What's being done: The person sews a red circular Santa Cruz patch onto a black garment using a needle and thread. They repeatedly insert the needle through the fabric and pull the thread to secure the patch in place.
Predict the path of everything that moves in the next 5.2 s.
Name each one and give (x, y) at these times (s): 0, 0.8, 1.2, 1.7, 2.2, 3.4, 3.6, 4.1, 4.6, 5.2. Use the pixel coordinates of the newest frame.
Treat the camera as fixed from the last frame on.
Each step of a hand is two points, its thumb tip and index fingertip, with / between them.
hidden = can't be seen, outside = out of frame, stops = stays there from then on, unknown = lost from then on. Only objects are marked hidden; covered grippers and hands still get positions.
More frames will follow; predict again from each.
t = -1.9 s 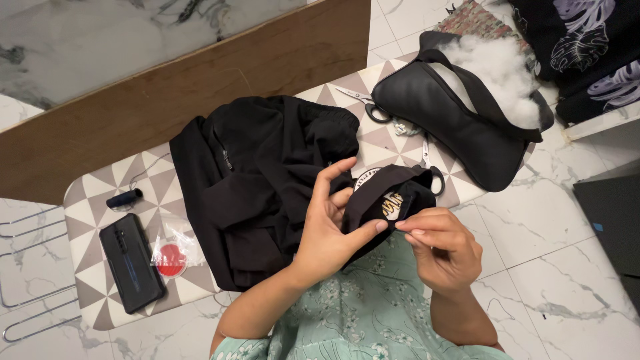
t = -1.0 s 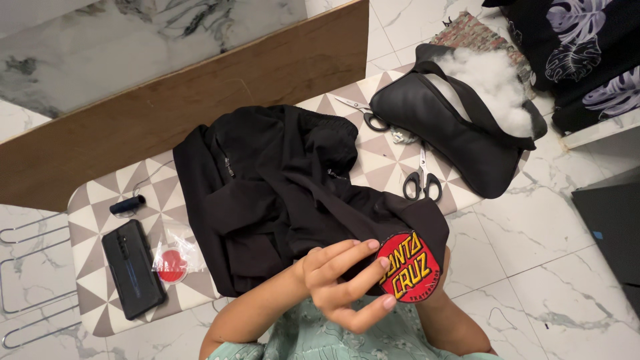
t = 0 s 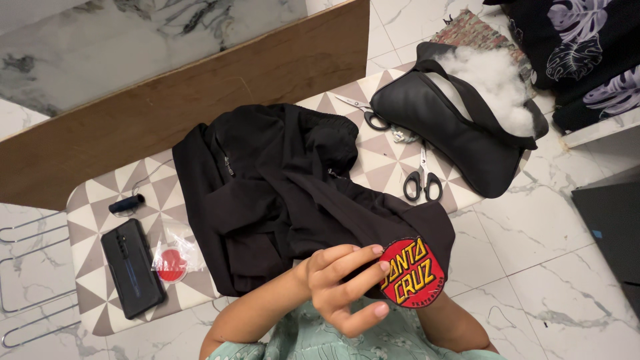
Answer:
left hand: (378, 281)/(380, 304) (372, 290)/(377, 310) (372, 294)/(376, 312) (372, 298)/(375, 314) (372, 299)/(374, 314) (372, 294)/(373, 310) (371, 295)/(372, 311) (373, 293)/(375, 308) (374, 275)/(376, 313) (381, 282)/(393, 304)
right hand: (384, 258)/(380, 238) (383, 259)/(380, 238) (384, 261)/(380, 240) (386, 260)/(383, 238) (385, 257)/(383, 235) (386, 257)/(383, 233) (386, 257)/(383, 232) (387, 256)/(384, 231) (395, 254)/(392, 228) (418, 261)/(431, 249)

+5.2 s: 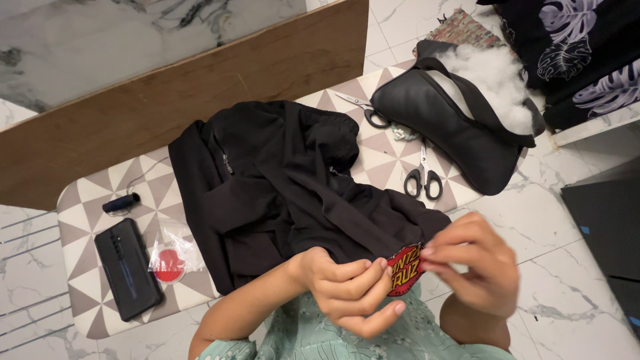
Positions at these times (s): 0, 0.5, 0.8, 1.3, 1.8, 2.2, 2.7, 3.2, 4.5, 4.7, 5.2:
red Santa Cruz patch: (403, 270) (399, 275) (401, 270) (403, 268) (404, 266) (402, 275) (384, 259) (362, 250) (383, 199) (383, 199) (380, 269)
sewing needle with thread: hidden (394, 254) (400, 250) (408, 252) (421, 261) (400, 256) (548, 196) hidden hidden hidden (407, 208)
left hand: (384, 282)/(397, 304) (385, 290)/(398, 297) (388, 290)/(397, 293) (389, 285)/(400, 290) (386, 288)/(400, 293) (391, 281)/(400, 290) (375, 259)/(381, 267) (358, 243)/(358, 249) (365, 227)/(370, 196) (369, 235)/(367, 190) (358, 261)/(362, 264)
right hand: (420, 261)/(434, 248) (393, 252)/(404, 246) (398, 249)/(409, 245) (406, 256)/(417, 247) (418, 269)/(428, 261) (399, 262)/(411, 257) (552, 201)/(538, 201) unknown

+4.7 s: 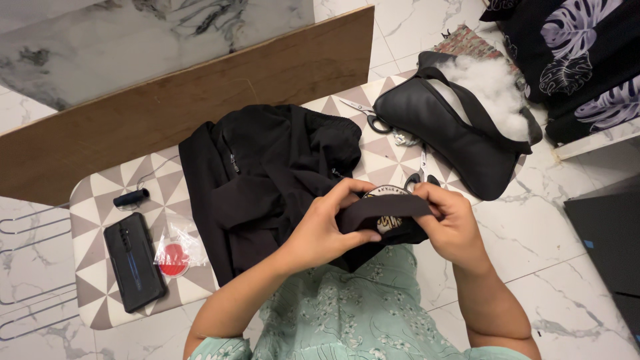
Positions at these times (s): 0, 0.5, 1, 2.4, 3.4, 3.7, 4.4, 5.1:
red Santa Cruz patch: (387, 203) (383, 269) (383, 276) stops
sewing needle with thread: hidden (410, 212) (384, 250) (380, 250) (378, 246) (375, 243) (383, 250) (381, 250)
left hand: (373, 236)/(371, 193) (362, 261)/(365, 264) (360, 266)/(364, 268) (365, 272)/(365, 268) (368, 268)/(369, 258) (371, 259)/(367, 254) stops
right hand: (410, 209)/(411, 210) (447, 236)/(421, 213) (400, 258)/(395, 247) (399, 258)/(389, 247) (400, 263)/(386, 243) (392, 260)/(383, 243) (392, 250)/(400, 245) (387, 250)/(396, 248)

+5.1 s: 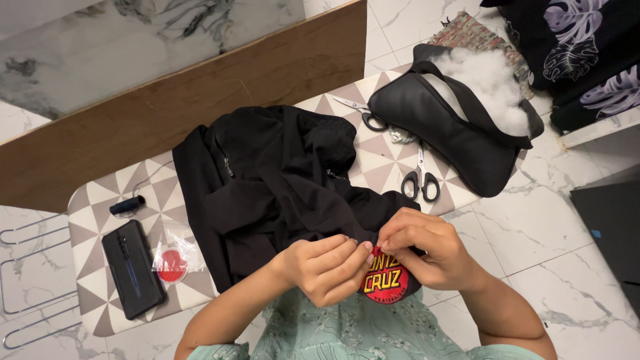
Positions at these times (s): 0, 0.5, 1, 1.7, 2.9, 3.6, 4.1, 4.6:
red Santa Cruz patch: (383, 276) (381, 270) (375, 266) (375, 276) (376, 253) (378, 246) (373, 243) (369, 238)
sewing needle with thread: (378, 248) (372, 243) (377, 238) (381, 247) (378, 224) (378, 215) stops
left hand: (365, 259)/(361, 257) (364, 251)/(359, 249) (361, 254)/(361, 247) (358, 261)/(348, 262) (357, 241)/(348, 240) (355, 241)/(348, 237) (354, 235)/(350, 230) (347, 233)/(344, 230)
right hand: (384, 248)/(392, 246) (382, 247)/(384, 246) (386, 239)/(393, 238) (389, 246)/(399, 243) (385, 224)/(394, 225) (389, 217)/(392, 214) (381, 226)/(383, 211) (427, 201)/(427, 203)

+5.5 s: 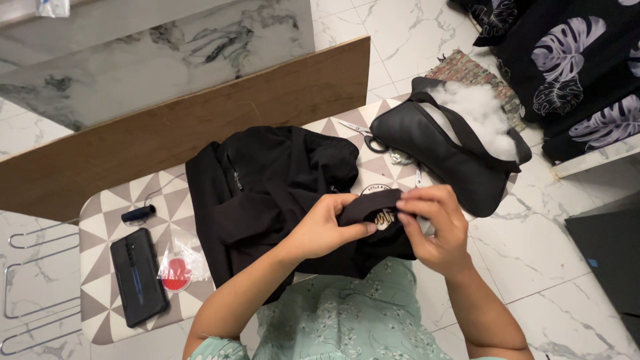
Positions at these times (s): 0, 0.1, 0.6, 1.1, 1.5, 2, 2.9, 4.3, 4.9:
black garment: (294, 207) (293, 205) (295, 207) (296, 207) (297, 206) (295, 192) (287, 198) stops
red Santa Cruz patch: (378, 201) (376, 198) (373, 184) (363, 168) (320, 130) (302, 84) (340, 153) (353, 186) (354, 186)
sewing needle with thread: (389, 221) (390, 221) (383, 226) (385, 216) (510, 259) (548, 261) (609, 221) (393, 216) (394, 214)
left hand: (375, 230)/(376, 219) (374, 226)/(376, 216) (377, 208)/(373, 205) (367, 194)/(355, 195) (333, 148)/(324, 155) (317, 97)/(310, 107) (352, 177)/(354, 159) (377, 214)/(370, 189) (378, 214)/(372, 191)
right hand: (399, 212)/(402, 204) (395, 226)/(395, 220) (375, 227)/(387, 227) (388, 216)/(390, 219) (498, 255)/(500, 248) (535, 265)/(529, 262) (593, 217)/(597, 224) (406, 232)/(400, 215) (408, 232)/(400, 214)

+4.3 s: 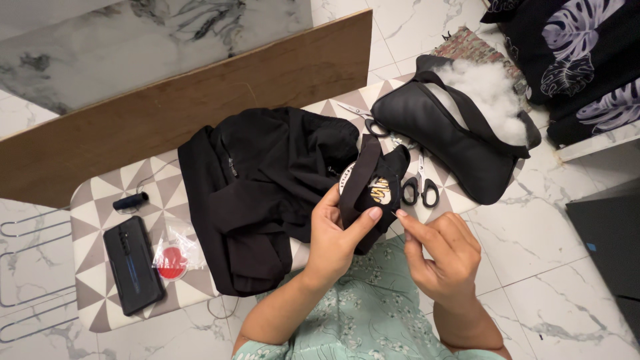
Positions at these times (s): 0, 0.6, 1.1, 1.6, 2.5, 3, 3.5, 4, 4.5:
black garment: (282, 194) (283, 193) (285, 194) (294, 198) (292, 199) (290, 202) stops
red Santa Cruz patch: (352, 180) (353, 180) (365, 194) (410, 254) (409, 254) (389, 241) (389, 250) (438, 184) (409, 205)
sewing needle with thread: (395, 212) (397, 210) (397, 213) hidden hidden hidden (381, 220) (445, 148) (423, 176)
left hand: (378, 210)/(370, 183) (379, 210)/(373, 184) (382, 221)/(382, 203) (382, 245)/(382, 246) (384, 244)/(384, 243) (371, 233)/(368, 234) (372, 236)/(374, 233) (335, 206)/(342, 197) (391, 240)/(383, 217)
right hand: (409, 228)/(403, 211) (411, 228)/(402, 210) (411, 231)/(406, 217) (378, 246)/(383, 223) (379, 236)/(379, 216) (435, 252)/(428, 249) (386, 221)/(390, 217) (448, 144)/(457, 148) (424, 172)/(431, 176)

